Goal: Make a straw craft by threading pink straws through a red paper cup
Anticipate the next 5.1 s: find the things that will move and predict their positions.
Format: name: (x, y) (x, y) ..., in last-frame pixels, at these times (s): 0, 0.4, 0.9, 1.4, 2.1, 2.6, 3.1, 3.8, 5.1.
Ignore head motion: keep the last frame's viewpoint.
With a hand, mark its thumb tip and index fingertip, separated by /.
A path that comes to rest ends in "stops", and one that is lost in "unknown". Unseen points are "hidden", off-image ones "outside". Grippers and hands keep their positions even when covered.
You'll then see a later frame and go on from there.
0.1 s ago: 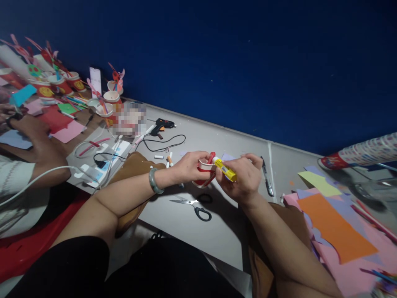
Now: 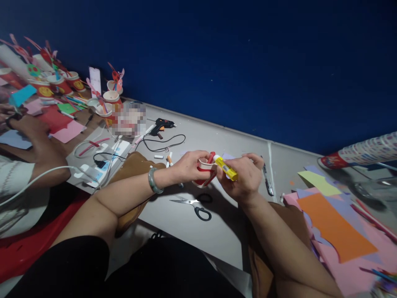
red and white paper cup: (205, 171) (204, 170) (204, 171) (204, 171) (205, 172) (204, 170) (203, 171) (202, 169) (197, 142)
yellow glue stick: (226, 168) (225, 169) (228, 171) (228, 171) (245, 166) (235, 167) (234, 171) (239, 161) (221, 145)
left hand: (213, 174)/(211, 167) (212, 174)/(213, 164) (211, 174)/(212, 165) (210, 174)/(212, 165) (211, 174)/(211, 164) (209, 173)/(211, 164) (209, 175)/(211, 165) (207, 169)/(209, 159) (200, 141)/(198, 130)
right hand: (218, 165)/(223, 164) (218, 167)/(223, 167) (218, 168)/(224, 167) (218, 169)/(223, 168) (230, 163)/(236, 161) (222, 165)/(226, 163) (220, 166)/(225, 165) (228, 161)/(231, 158) (222, 146)/(226, 142)

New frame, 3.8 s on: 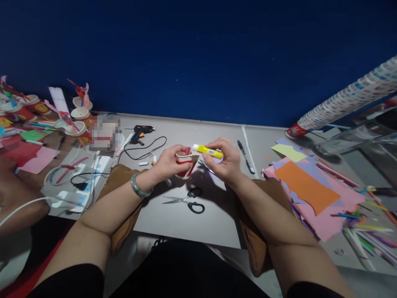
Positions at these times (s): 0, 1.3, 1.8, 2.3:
red and white paper cup: (185, 166) (174, 141) stops
yellow glue stick: (208, 151) (199, 139) stops
left hand: (189, 165)/(190, 155) (176, 140)/(173, 130) (177, 141)/(174, 131) (174, 138)/(170, 127)
right hand: (204, 153)/(206, 149) (202, 139)/(204, 135) (204, 142)/(205, 130) unknown

